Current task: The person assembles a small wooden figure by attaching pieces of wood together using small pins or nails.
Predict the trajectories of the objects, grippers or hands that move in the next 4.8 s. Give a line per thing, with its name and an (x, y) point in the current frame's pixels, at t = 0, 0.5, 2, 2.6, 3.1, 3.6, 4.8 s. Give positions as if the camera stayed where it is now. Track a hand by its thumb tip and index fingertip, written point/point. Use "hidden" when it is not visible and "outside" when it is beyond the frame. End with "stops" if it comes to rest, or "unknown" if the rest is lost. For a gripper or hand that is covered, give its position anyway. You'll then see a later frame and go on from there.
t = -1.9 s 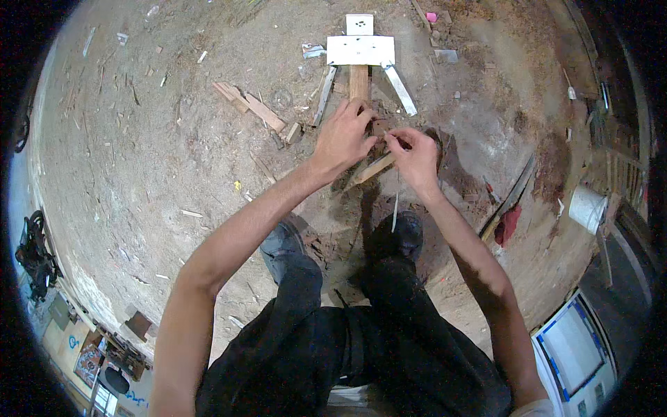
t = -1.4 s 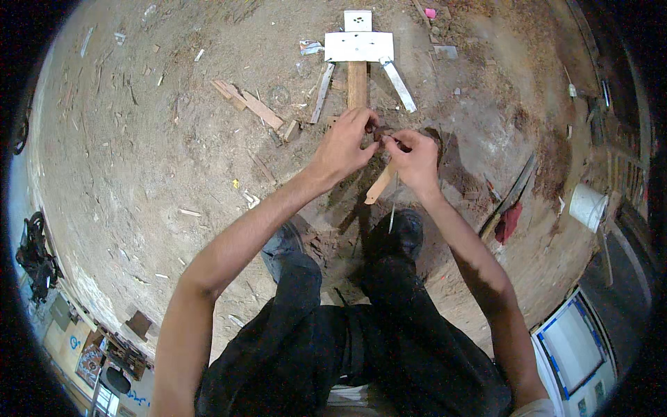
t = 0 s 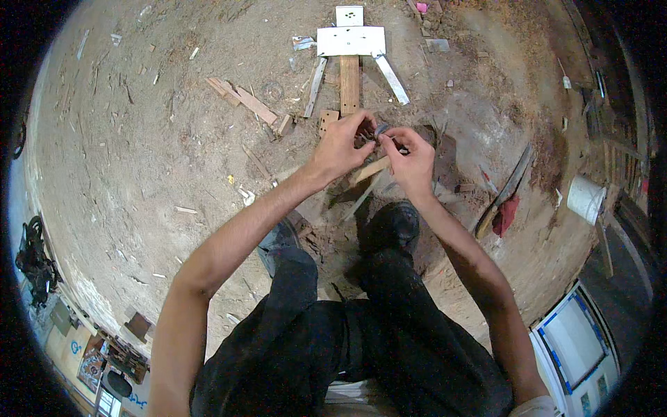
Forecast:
narrow wooden strip: (373, 169) (370, 171) (374, 148) (365, 150) (404, 130) (424, 152) (408, 144)
small reddish wooden block: (379, 129) (378, 131) (375, 127) (375, 118) (403, 104) (428, 124) (384, 133)
thin metal wire: (364, 195) (349, 187) (389, 180) (393, 185) hidden hidden hidden
left hand: (374, 142)/(372, 124) (376, 143)/(374, 124) (364, 127)/(364, 122) (367, 113)/(364, 109) (388, 111)/(388, 100) (414, 121)/(416, 116) (376, 121)/(377, 115)
right hand: (384, 137)/(385, 134) (386, 138)/(390, 131) (399, 136)/(396, 131) (399, 157)/(400, 149) (423, 156)/(428, 133) (429, 155)/(421, 129) (421, 163)/(416, 151)

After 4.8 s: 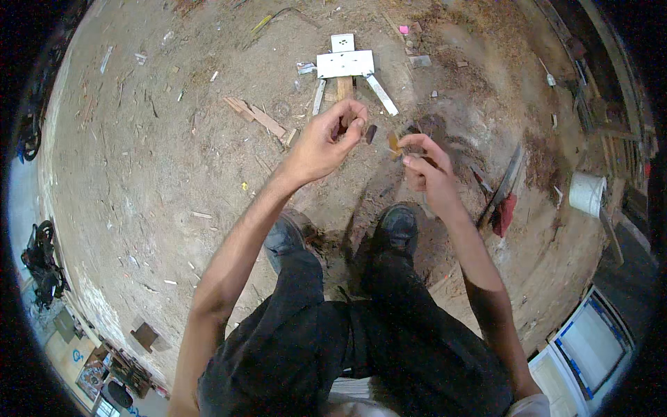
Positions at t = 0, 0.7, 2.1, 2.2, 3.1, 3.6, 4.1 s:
narrow wooden strip: (394, 143) (362, 161) (361, 127) (360, 126) (376, 136) stops
small reddish wooden block: (371, 133) (358, 140) (348, 109) (348, 109) (361, 116) (351, 120) (353, 122)
left hand: (363, 123)/(365, 120) (356, 112)/(364, 111) (343, 103)/(351, 102) (342, 101)/(350, 100) (361, 127)/(349, 89) (343, 118)/(340, 98) (345, 133)/(344, 111)
right hand: (407, 159)/(402, 149) (383, 162)/(388, 159) (358, 139)/(370, 138) (358, 138)/(369, 137) (370, 127)/(375, 135) (367, 131)/(376, 143) (366, 135)/(378, 146)

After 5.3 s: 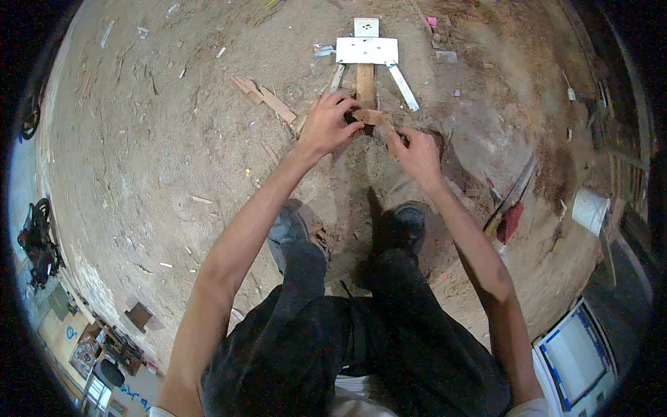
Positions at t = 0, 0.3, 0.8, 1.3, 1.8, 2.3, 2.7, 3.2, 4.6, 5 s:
right hand: (390, 134)/(399, 137) (395, 134)/(408, 135) (391, 119)/(394, 97) (387, 128)/(389, 106) (383, 131)/(387, 109) (381, 125)/(384, 100) (385, 132)/(390, 106) (384, 126)/(386, 104) (402, 114)/(403, 104) (387, 110)/(385, 103)

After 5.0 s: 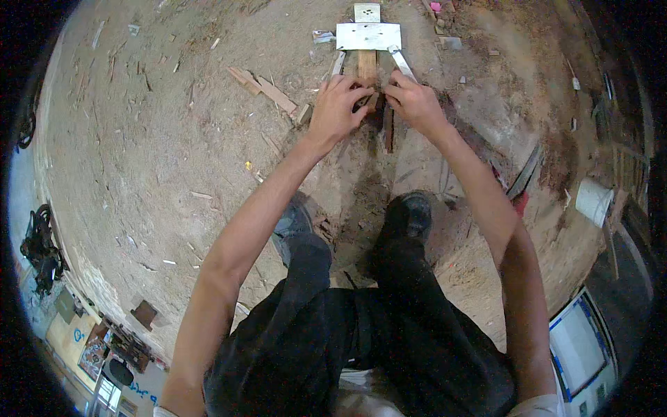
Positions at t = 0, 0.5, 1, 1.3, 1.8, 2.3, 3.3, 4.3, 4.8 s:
left hand: (368, 108)/(371, 91) (370, 107)/(369, 90) (373, 107)/(370, 83) (373, 112)/(367, 77) (354, 132)/(345, 97) (353, 131)/(347, 99) (365, 107)/(373, 88) (366, 110)/(361, 88) (369, 112)/(363, 83)
right hand: (390, 97)/(387, 90) (392, 105)/(394, 99) (395, 107)/(396, 101) (400, 108)/(400, 100) (389, 133)/(400, 120) (383, 133)/(394, 119) (380, 138)/(400, 116) (374, 138)/(394, 110) (377, 129)/(395, 116)

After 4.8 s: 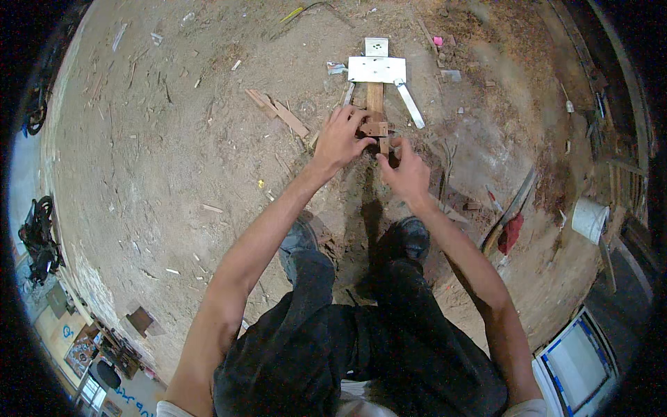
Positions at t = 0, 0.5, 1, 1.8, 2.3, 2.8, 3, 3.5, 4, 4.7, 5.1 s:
narrow wooden strip: (384, 154) (384, 160) (383, 161) (392, 163) (385, 162) (384, 161) (384, 161) (384, 161) (385, 160) (388, 139) (398, 144)
small reddish wooden block: (375, 129) (374, 129) (374, 128) (375, 129) (375, 129) (378, 128) (376, 128) (377, 131) (380, 128) (384, 108) (393, 99)
left hand: (373, 141)/(369, 113) (368, 143)/(364, 116) (363, 143)/(361, 118) (363, 138)/(368, 119) (365, 139)/(369, 117) (368, 138)/(372, 118) (364, 138)/(368, 118) (366, 137)/(371, 120) (367, 136)/(368, 116) (377, 124)/(374, 97) (400, 153)/(405, 149)
right hand: (380, 157)/(397, 145) (385, 157)/(398, 144) (388, 155)/(398, 143) (397, 157)/(401, 153) (391, 152)/(397, 147) (392, 124)/(390, 117) (391, 120)/(387, 113) (388, 123)/(384, 117) (393, 126)/(388, 122) (399, 106)/(398, 104) (406, 98)/(404, 92)

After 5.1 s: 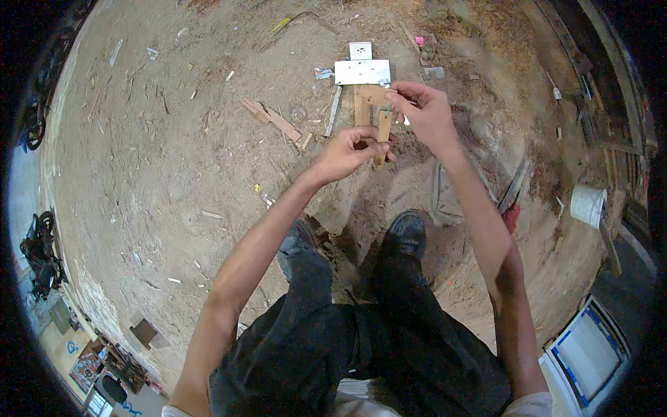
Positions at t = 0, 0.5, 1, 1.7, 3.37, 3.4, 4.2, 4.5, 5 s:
narrow wooden strip: (382, 138) (373, 167) (370, 161) (372, 162) (377, 166) stops
small reddish wooden block: (377, 97) (364, 143) (365, 131) stops
left hand: (388, 148)/(392, 144) (335, 152)/(332, 126) (352, 157)/(349, 139) (355, 151)/(354, 134) (357, 140)/(357, 123) (358, 140)/(358, 124) (357, 138)/(357, 122) (358, 138)/(357, 122) (351, 142)/(343, 113)
right hand: (389, 95)/(388, 90) (376, 141)/(377, 140) (374, 127)/(377, 123) (371, 129)/(376, 125) (373, 154)/(385, 139) (373, 154)/(385, 140) stops

